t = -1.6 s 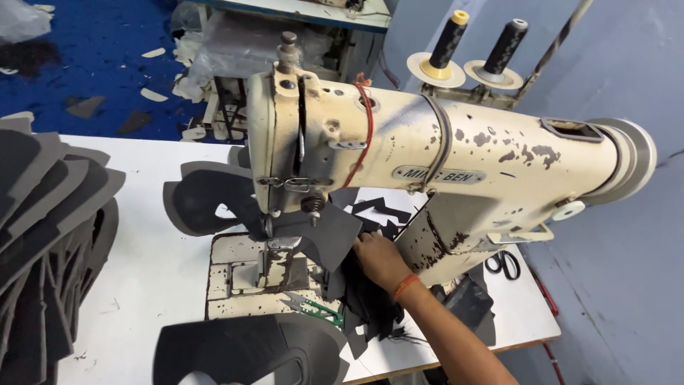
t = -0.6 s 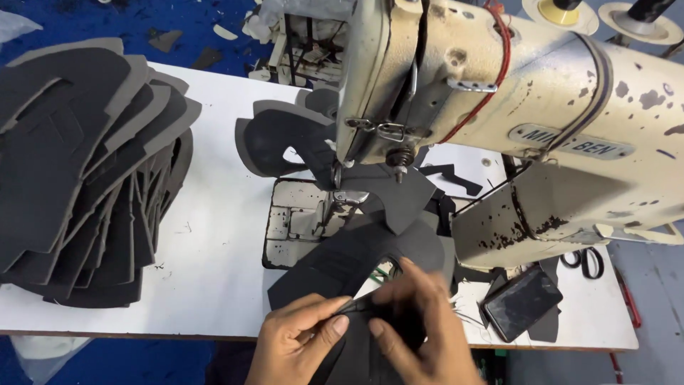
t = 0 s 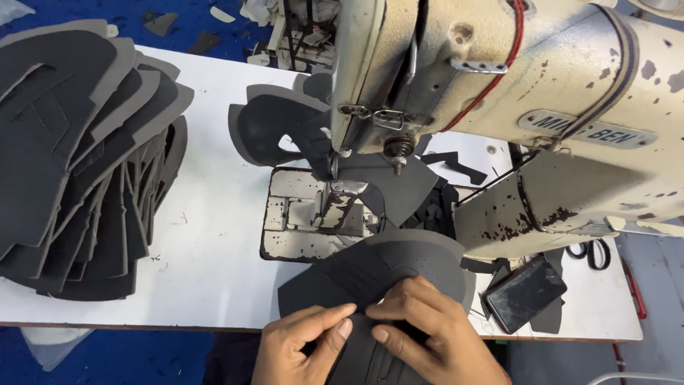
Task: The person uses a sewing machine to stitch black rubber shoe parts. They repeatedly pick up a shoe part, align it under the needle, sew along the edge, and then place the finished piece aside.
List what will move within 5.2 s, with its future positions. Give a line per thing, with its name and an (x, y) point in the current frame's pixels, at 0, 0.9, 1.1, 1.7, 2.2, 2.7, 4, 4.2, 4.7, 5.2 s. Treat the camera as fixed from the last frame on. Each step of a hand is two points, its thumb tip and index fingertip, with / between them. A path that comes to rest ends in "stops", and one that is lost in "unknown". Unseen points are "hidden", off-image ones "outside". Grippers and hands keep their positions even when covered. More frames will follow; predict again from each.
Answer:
black rubber shoe upper: (369, 294) (398, 303) (438, 268) (337, 214) (330, 226) (347, 218) (341, 221) (340, 215) (334, 214) (331, 211)
small black rubber strip: (361, 318) (376, 329) (380, 269) (327, 171) (323, 178) (325, 180) (324, 173) (325, 169) (326, 170) (327, 160)
left hand: (348, 324)/(351, 307) (375, 344)/(375, 339) (378, 282)/(376, 276) (335, 181)/(336, 185) (330, 188)/(329, 192) (334, 191)/(333, 192) (333, 187)/(329, 186) (332, 182)/(329, 181) (333, 182)/(329, 175) (336, 182)/(327, 185)
right hand: (377, 339)/(375, 302) (392, 349)/(395, 330) (396, 297)/(401, 268) (357, 200)/(350, 173) (359, 209)/(351, 183) (557, 222)/(598, 227) (349, 231)/(357, 208) (336, 221)/(352, 199) (339, 221)/(352, 200) (341, 213)/(352, 193)

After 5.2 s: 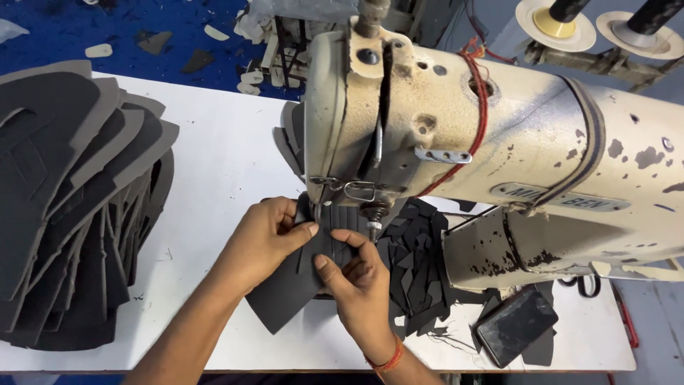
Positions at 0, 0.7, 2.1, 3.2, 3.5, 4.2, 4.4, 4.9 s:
black rubber shoe upper: (310, 257) (313, 251) (300, 214) (303, 228) (301, 284) (285, 290) (283, 295) (283, 280)
left hand: (314, 228)/(306, 229) (313, 238)/(306, 234) (304, 223)/(293, 220) (295, 196)/(267, 152) (318, 239)/(303, 227) (309, 235)/(312, 237) (309, 236)/(311, 233) (306, 233)/(306, 212)
right hand: (319, 259)/(331, 236) (334, 266)/(334, 238) (328, 283)/(336, 247) (348, 272)/(341, 247) (361, 250)/(376, 238) (327, 262)/(330, 233) (329, 263)/(330, 235) (325, 276)/(331, 238)

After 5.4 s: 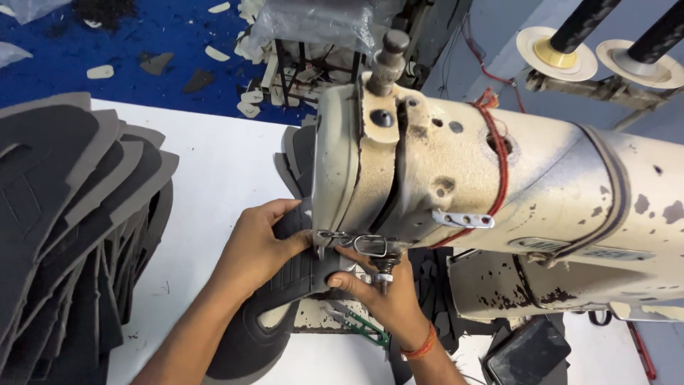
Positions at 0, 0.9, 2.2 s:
black rubber shoe upper: (280, 294) (261, 279) (274, 206)
left hand: (315, 236)/(312, 213) (319, 266)/(323, 276) (319, 229)/(327, 221)
right hand: (329, 288)/(338, 251) (333, 279)/(352, 246) (401, 302)/(395, 290)

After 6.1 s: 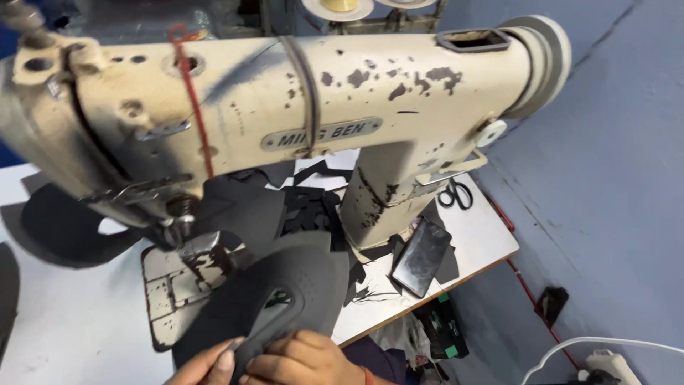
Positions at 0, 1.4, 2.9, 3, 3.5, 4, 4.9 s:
black rubber shoe upper: (267, 305) (265, 320) (277, 324) (278, 324) (287, 281) (206, 288) (221, 280)
small black rubber strip: hidden (259, 353) (262, 357) (263, 357) (246, 299) (173, 235) (177, 248)
right hand: (271, 377)/(256, 368) (267, 368)/(266, 346) (273, 364)/(274, 349) (274, 362)/(276, 349) (257, 316)/(253, 292) (205, 258)/(189, 233) (335, 224)/(336, 204)

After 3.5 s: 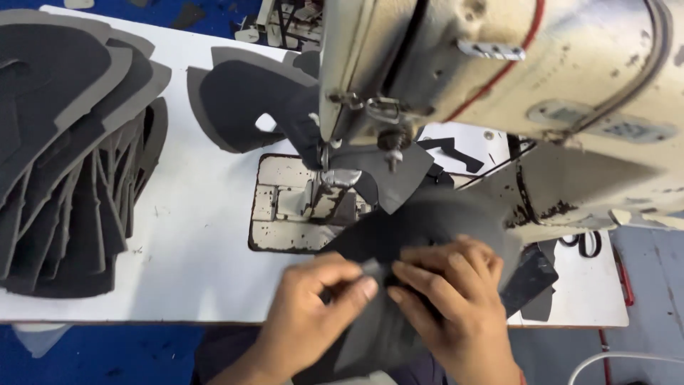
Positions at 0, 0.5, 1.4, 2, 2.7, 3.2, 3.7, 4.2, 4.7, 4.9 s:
black rubber shoe upper: (262, 107) (262, 107) (262, 107) (240, 155) (314, 67) stops
black rubber shoe upper: (411, 267) (323, 230) (336, 231) (326, 223) (335, 216) (335, 206) (328, 203) (316, 194) stops
small black rubber strip: (379, 272) (318, 171) (312, 184) (312, 175) (316, 174) (319, 161) (317, 149) hidden hidden hidden
left hand: (373, 293)/(366, 293) (324, 184)/(322, 191) (319, 197)/(317, 191) (320, 194)/(320, 186) (323, 194)/(319, 189) (327, 182)/(325, 175) (322, 195)/(320, 185) (321, 176)/(325, 156) stops
right hand: (389, 296)/(400, 272) (347, 209)/(343, 178) (497, 234)/(520, 216) (403, 185)/(402, 170) (389, 224)/(389, 211) (336, 221)/(353, 200) (344, 207)/(350, 184) (347, 187)/(357, 168) (348, 184)/(357, 185) (346, 183)/(355, 166)

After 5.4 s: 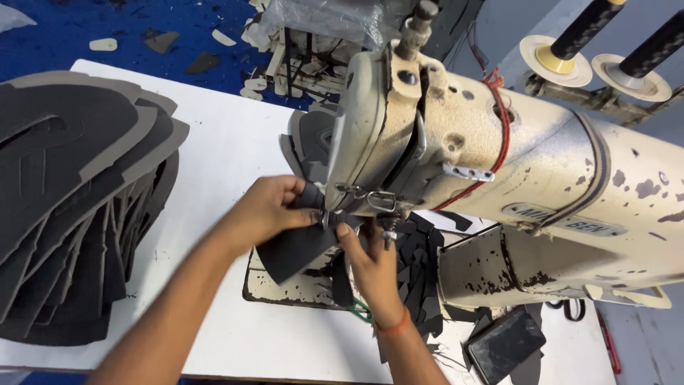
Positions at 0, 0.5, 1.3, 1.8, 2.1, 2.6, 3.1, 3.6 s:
black rubber shoe upper: (308, 235) (314, 213) (319, 208) (293, 250) (293, 288) (301, 284) (293, 281) (291, 267)
left hand: (321, 226)/(321, 213) (320, 219)/(308, 217) (321, 207)/(308, 204) (318, 227)/(323, 203) (324, 233)/(318, 232) (324, 233)/(317, 239) (318, 225)/(311, 217) (315, 223)/(311, 211)
right hand: (345, 232)/(351, 214) (334, 270)/(352, 233) (338, 253)/(356, 220) (361, 240)/(359, 224) (342, 261)/(344, 238) (346, 255)/(345, 232) (346, 255)/(346, 232) (335, 275)/(342, 232)

